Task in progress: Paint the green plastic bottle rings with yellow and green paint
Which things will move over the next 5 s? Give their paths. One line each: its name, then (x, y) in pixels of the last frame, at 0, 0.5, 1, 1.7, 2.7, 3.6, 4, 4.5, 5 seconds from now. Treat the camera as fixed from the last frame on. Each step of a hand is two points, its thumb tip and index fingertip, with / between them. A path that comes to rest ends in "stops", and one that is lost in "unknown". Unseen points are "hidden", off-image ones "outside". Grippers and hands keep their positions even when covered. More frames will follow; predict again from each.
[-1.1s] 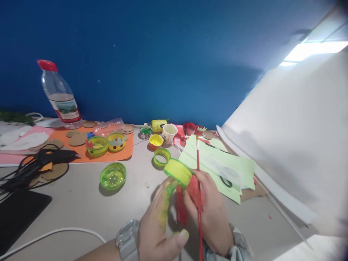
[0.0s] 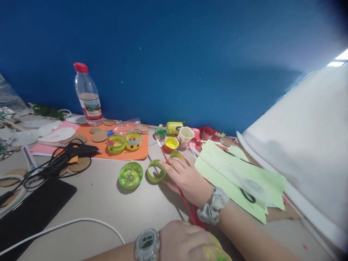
long red paintbrush: (178, 186) (221, 183) (243, 172) (225, 166) (220, 163) (224, 159) (232, 161) (237, 167) (244, 164)
left hand: outside (218, 242)/(219, 244) (209, 210)/(211, 205) (205, 214)/(210, 209) (203, 207)/(209, 200) (198, 198)/(202, 193) (199, 200)/(204, 198) (205, 209)/(205, 209) (203, 209)/(208, 206)
right hand: (167, 177)/(161, 163) (212, 172)/(205, 163) (229, 156)/(228, 156) (228, 158)/(221, 168) (215, 165)/(209, 169) (214, 166)/(213, 162) (215, 171)/(215, 169) (217, 178)/(221, 175) (224, 178)/(223, 183)

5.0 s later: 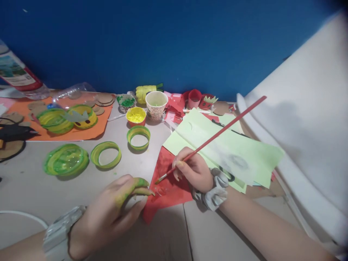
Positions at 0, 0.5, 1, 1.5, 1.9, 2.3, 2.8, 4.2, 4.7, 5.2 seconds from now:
long red paintbrush: (210, 141) (235, 180) (234, 180) (239, 176) (242, 168) (238, 156) (235, 168) (235, 145) (246, 146) (245, 133)
stained red paper scrap: (168, 183) (159, 176) stops
left hand: (142, 199)/(151, 195) (141, 198)/(153, 195) (141, 200)/(144, 204) (141, 201)/(141, 208) (142, 201)/(139, 209) (142, 203)/(143, 210) (142, 202)/(145, 208) (142, 202)/(144, 203) stops
right hand: (177, 161)/(177, 166) (175, 184)/(172, 190) (172, 188)/(170, 191) (182, 186)/(181, 186) (177, 176)/(177, 179) (178, 169)/(179, 173) (174, 182)/(175, 182) (176, 166)/(175, 171) (178, 177)/(178, 181) (179, 163)/(180, 170)

